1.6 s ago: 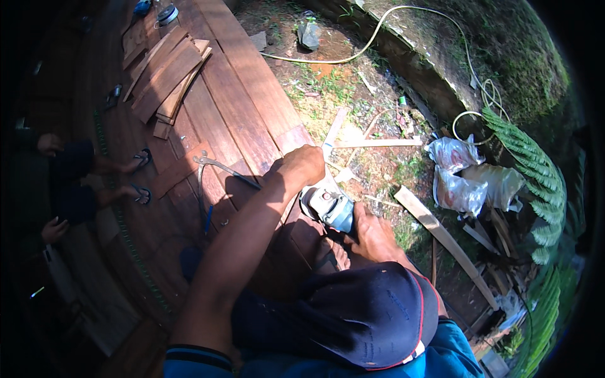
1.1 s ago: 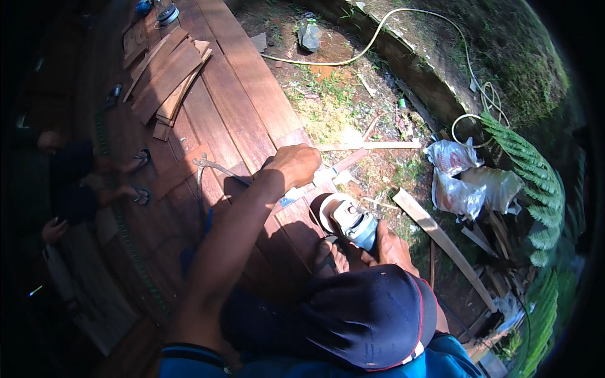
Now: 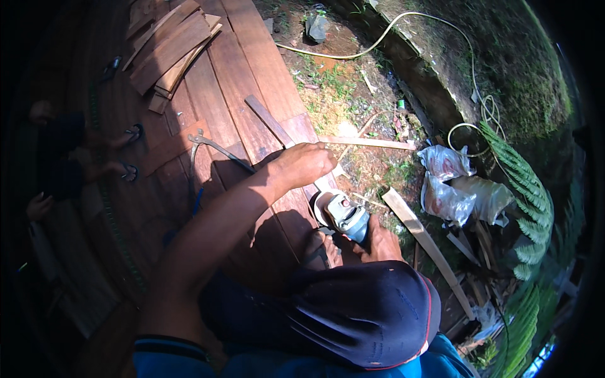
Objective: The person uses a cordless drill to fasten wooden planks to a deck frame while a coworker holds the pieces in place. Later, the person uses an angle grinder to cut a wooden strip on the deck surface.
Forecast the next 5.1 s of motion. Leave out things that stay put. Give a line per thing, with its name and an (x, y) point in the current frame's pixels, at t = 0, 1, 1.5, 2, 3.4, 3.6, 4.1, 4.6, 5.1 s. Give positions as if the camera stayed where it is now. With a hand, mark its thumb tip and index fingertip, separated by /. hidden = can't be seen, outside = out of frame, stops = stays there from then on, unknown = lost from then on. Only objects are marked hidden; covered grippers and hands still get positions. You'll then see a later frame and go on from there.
angle grinder: (346, 217) (343, 217) (341, 218) (348, 213) (463, 235) (472, 266) outside outside outside
wooden strip with metal bracket: (291, 146) (288, 143) (287, 141) (286, 142) (182, 121) (164, 117) (107, 154) stops
left hand: (321, 168)/(323, 166) (323, 169)/(324, 166) (325, 169)/(325, 166) (324, 168)/(325, 166) (199, 112)/(198, 106) (195, 118)/(196, 98) (166, 306)/(168, 288) (116, 278)/(117, 264) (165, 333)/(163, 320)
right hand: (360, 248)/(372, 225) (356, 248)/(370, 221) (355, 248)/(369, 221) (359, 244)/(373, 220) (455, 251)/(447, 238) (463, 285)/(449, 271) outside outside outside

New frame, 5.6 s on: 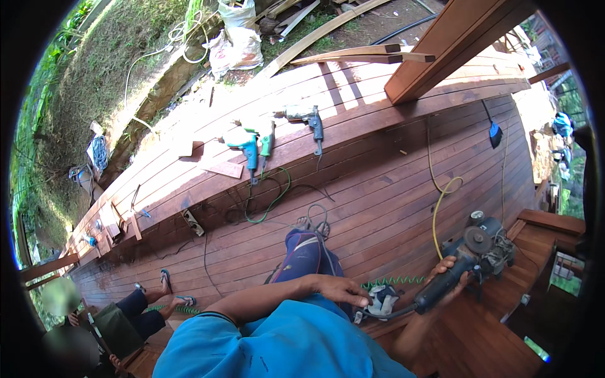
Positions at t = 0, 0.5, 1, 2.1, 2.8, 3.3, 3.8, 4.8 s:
angle grinder: (456, 269) (429, 217) (401, 191) (335, 106) (348, 102) stops
left hand: (362, 303)/(371, 299) (419, 248)/(404, 231) (397, 216)/(385, 214) (342, 116)/(331, 123) (440, 157)/(426, 153) (521, 113)/(517, 112) unknown
right hand: (464, 274)/(453, 258) (423, 222)/(412, 212) (418, 247)/(414, 245) (419, 248)/(415, 256) (576, 225)/(577, 230) unknown

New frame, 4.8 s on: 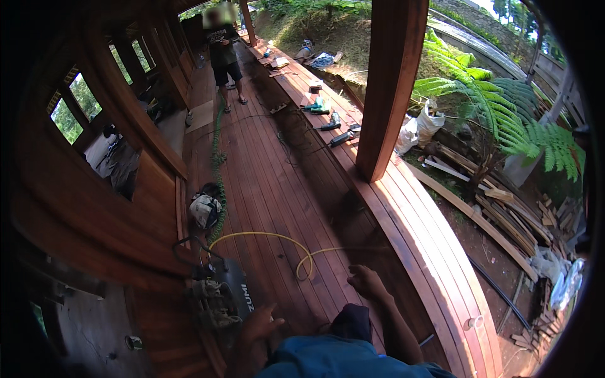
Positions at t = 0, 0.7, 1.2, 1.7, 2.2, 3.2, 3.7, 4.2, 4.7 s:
blue pencil: (283, 77) (283, 77) (283, 77) (283, 77) (282, 77) (254, 99) (237, 113) (231, 146) hidden
left hand: (285, 323)/(277, 305) (271, 225)/(270, 229) (237, 185)/(235, 188) (222, 114)/(224, 118) (236, 112)/(236, 118) (221, 139)/(222, 143) (289, 125)/(290, 126) (295, 131)/(297, 138) (322, 173)/(324, 175)
right hand: (351, 282)/(353, 270) (321, 162)/(320, 159) (285, 141)/(288, 142) (276, 102)/(277, 105) (285, 86)/(289, 85) (232, 118)/(232, 121) (245, 112)/(244, 113) (235, 162)/(237, 162) (254, 209)/(251, 210)

